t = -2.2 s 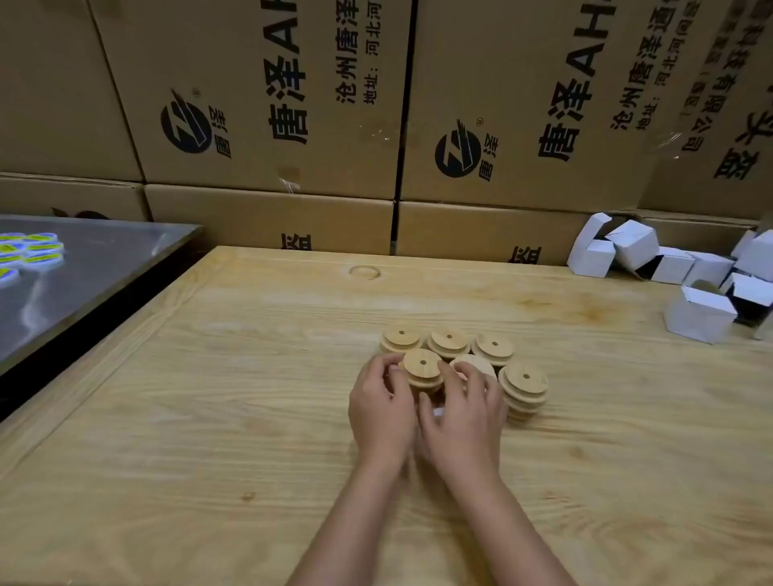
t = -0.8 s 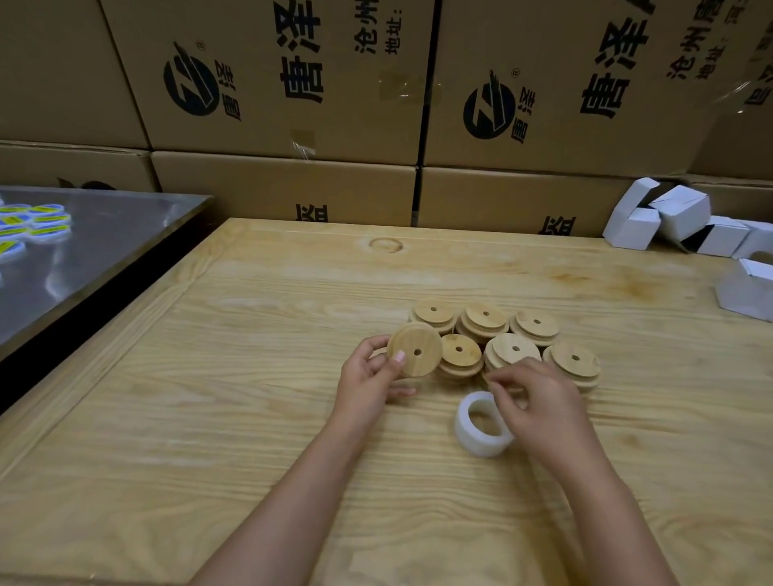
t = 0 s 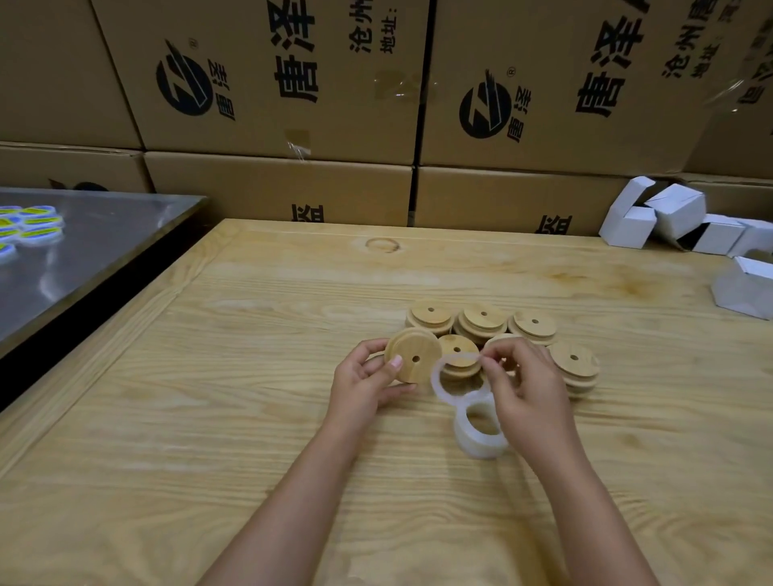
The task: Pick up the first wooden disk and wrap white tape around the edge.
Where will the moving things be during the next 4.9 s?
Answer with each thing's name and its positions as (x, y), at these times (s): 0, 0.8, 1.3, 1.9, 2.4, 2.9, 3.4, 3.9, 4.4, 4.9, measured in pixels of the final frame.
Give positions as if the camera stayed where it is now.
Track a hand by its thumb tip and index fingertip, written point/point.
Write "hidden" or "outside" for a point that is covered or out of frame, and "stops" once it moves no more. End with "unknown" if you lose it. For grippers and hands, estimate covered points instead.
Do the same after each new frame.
translucent white ring band: (460, 379) (425, 370) (422, 374) (420, 375) (417, 374) (413, 365) (418, 364) (417, 360) (410, 357) (422, 367)
left hand: (400, 359)/(398, 345) (414, 355)/(404, 358) (406, 361)/(402, 363) (401, 358)/(397, 360) (394, 356)/(394, 359) (387, 351)/(385, 354) (394, 351)/(391, 357) (401, 360)/(405, 351) (392, 355)/(397, 341) (420, 362)/(418, 346)
right hand: (482, 358)/(478, 362) (443, 349)/(438, 349) (437, 355)/(433, 352) (436, 354)/(434, 351) (435, 354)/(433, 351) (438, 354)/(437, 355) (444, 352)/(441, 353) stops

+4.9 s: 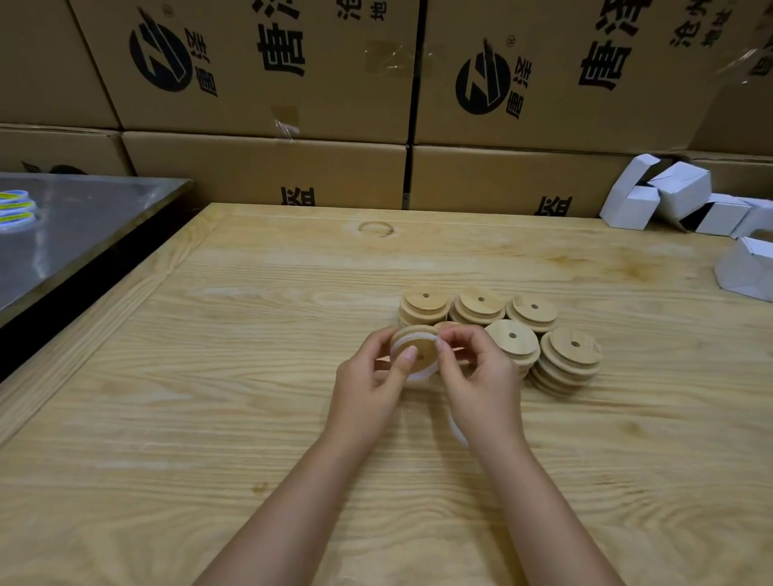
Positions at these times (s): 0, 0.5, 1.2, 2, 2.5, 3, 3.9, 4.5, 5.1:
round wooden disk with hole: (415, 350) (408, 346) (408, 345) (407, 354) (399, 353) (398, 354) (399, 351) (399, 353) (387, 350)
translucent white ring band: (415, 356) (408, 350) (408, 348) (408, 358) (401, 357) (401, 358) (400, 353) (400, 355) (388, 351)
left hand: (414, 351)/(411, 334) (395, 349)/(400, 335) (399, 348)/(399, 336) (395, 342)/(397, 337) (382, 340)/(387, 324) (382, 340)/(388, 326) (390, 341)/(389, 324) (392, 340)/(397, 331) (387, 339)/(390, 323)
right hand: (437, 341)/(435, 338) (433, 348)/(429, 345) (431, 340)/(433, 338) (432, 344)/(430, 342) (421, 350)/(424, 347) (426, 348)/(427, 352) (428, 349)/(425, 346) (425, 347)/(426, 349) (414, 358)/(406, 335)

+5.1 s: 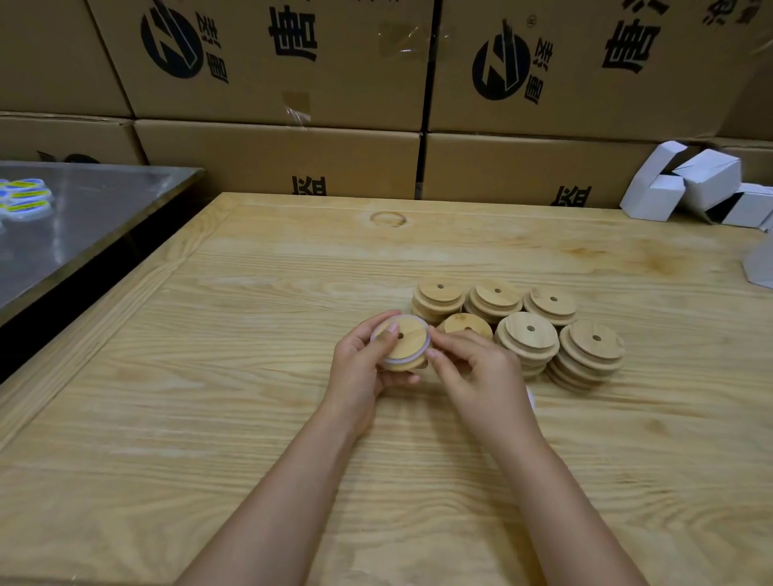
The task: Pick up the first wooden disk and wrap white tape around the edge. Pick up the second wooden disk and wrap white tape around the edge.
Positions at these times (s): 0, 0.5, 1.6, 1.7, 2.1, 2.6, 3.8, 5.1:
round wooden disk with hole: (402, 341) (351, 321) (323, 325) (316, 328) stops
round wooden disk with hole: (465, 329) (465, 329) (465, 329) (460, 335) (456, 336) (425, 341) (424, 346) (438, 352)
translucent white ring band: (402, 342) (351, 323) (323, 328) (322, 328) stops
translucent white ring band: hidden hidden hidden hidden hidden hidden (472, 376) (440, 358)
left hand: (401, 330)/(404, 313) (374, 332)/(334, 301) (341, 317)/(328, 295) (351, 317)/(362, 307) (424, 348)/(435, 315) (411, 341)/(416, 332) (409, 342)/(409, 320) (425, 349)/(416, 346)
right hand: (429, 350)/(421, 326) (452, 342)/(446, 332) (458, 373)/(451, 340) (464, 377)/(454, 347) (455, 372)/(445, 351) (463, 354)/(451, 341) (482, 352)/(472, 349) (447, 341)/(450, 338)

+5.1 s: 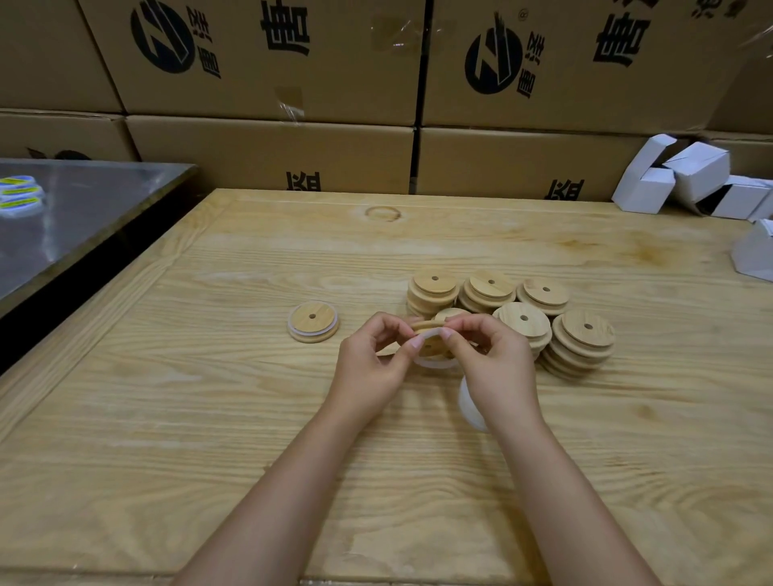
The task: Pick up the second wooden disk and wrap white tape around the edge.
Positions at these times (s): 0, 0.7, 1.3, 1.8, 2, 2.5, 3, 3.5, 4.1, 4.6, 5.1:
round wooden disk with hole: (432, 340) (429, 343) (423, 341) (413, 330) (413, 329) (416, 342) (408, 334) (416, 343) (413, 343) (410, 340) (423, 336)
translucent white ring band: (435, 348) (430, 350) (424, 348) (413, 332) (413, 332) (419, 347) (409, 338) (417, 348) (415, 346) (411, 344) (424, 340)
left hand: (420, 340)/(411, 337) (407, 330)/(411, 332) (404, 329)/(404, 330) (386, 318)/(387, 321) (384, 316)/(385, 320) (417, 326)/(411, 312) (398, 321)/(400, 310) (414, 329)/(407, 319) (404, 330)/(409, 314) (399, 330)/(405, 315) (409, 331)/(410, 311)
right hand: (442, 330)/(445, 328) (444, 328)/(445, 325) (446, 327)/(444, 324) (445, 326)/(444, 329) (442, 326)/(443, 327) (438, 330)/(438, 327) (435, 328)/(435, 328) (437, 331)/(436, 331) (435, 331)/(436, 333) (430, 337)/(431, 338) (446, 329)/(444, 326)

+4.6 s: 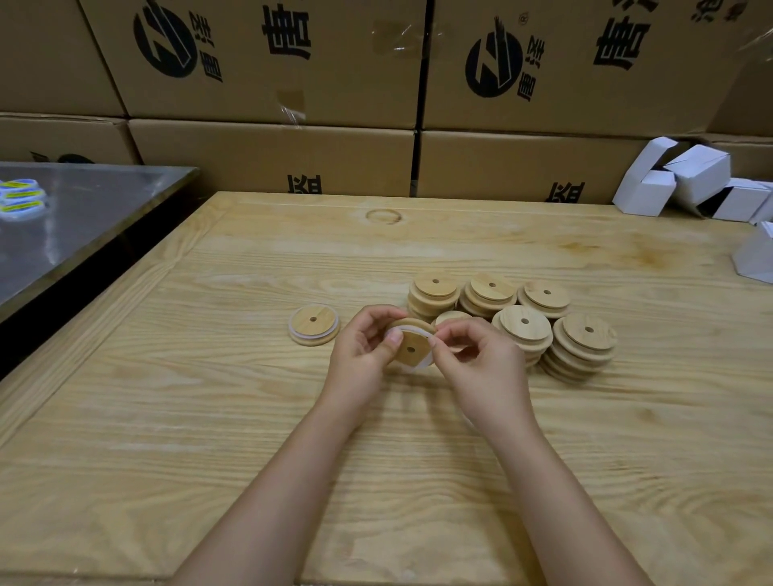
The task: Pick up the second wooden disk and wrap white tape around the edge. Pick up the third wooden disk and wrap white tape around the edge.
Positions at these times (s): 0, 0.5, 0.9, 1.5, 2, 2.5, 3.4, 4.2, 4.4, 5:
round wooden disk with hole: (411, 343) (424, 339) (414, 338) (415, 342) (408, 336) (408, 340) (390, 351) (312, 302) (303, 310) (312, 314)
translucent white ring band: (412, 347) (425, 343) (415, 341) (415, 344) (409, 339) (409, 342) (390, 353) (312, 306) (303, 313) (312, 318)
left hand: (400, 333)/(406, 318) (410, 334)/(411, 314) (398, 334)/(409, 314) (412, 334)/(408, 320) (397, 330)/(395, 311) (397, 331)/(397, 312) (392, 330)/(410, 327) (340, 311)/(292, 290) (329, 312)/(279, 295) (332, 303)/(305, 278)
right hand: (430, 341)/(432, 341) (447, 332)/(445, 329) (440, 338)/(439, 335) (438, 339)/(440, 333) (434, 337)/(433, 337) (430, 342)/(433, 344) (424, 346)/(420, 345) (440, 342)/(434, 337) (441, 350)/(439, 344) (430, 364)/(440, 326)

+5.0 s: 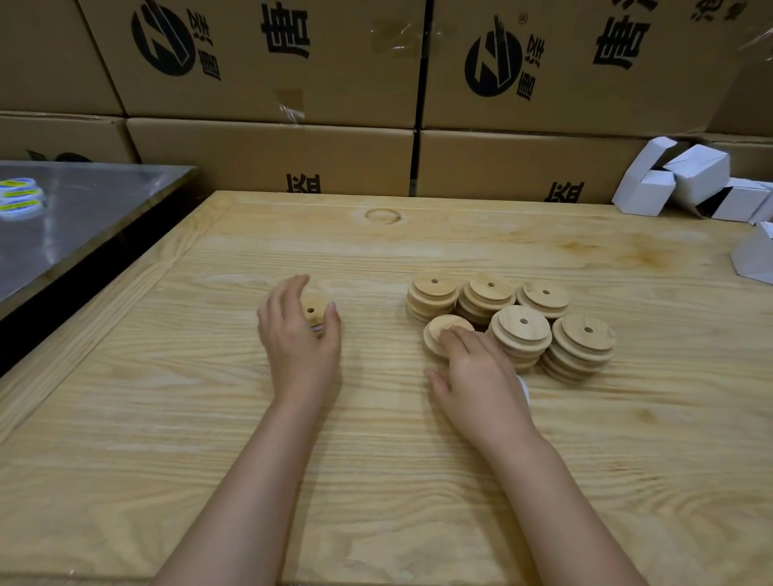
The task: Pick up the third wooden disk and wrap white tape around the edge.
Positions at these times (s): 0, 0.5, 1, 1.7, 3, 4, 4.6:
round wooden disk with hole: (447, 333) (444, 335) (426, 334) (410, 335) (415, 343) (420, 343) (423, 339)
translucent white ring band: hidden hidden hidden (482, 388) (418, 349) (425, 351) (427, 346)
left hand: (330, 303)/(303, 278) (423, 353)/(441, 339) (417, 349)/(426, 342) (402, 334)/(394, 301) (419, 341)/(416, 327) (400, 333)/(401, 335) (409, 337)/(401, 335)
right hand: (428, 364)/(439, 326) (446, 358)/(435, 340) (432, 360)/(424, 347) (494, 363)/(466, 340) (432, 334)/(431, 333) (443, 331)/(441, 328) (450, 326)/(449, 320)

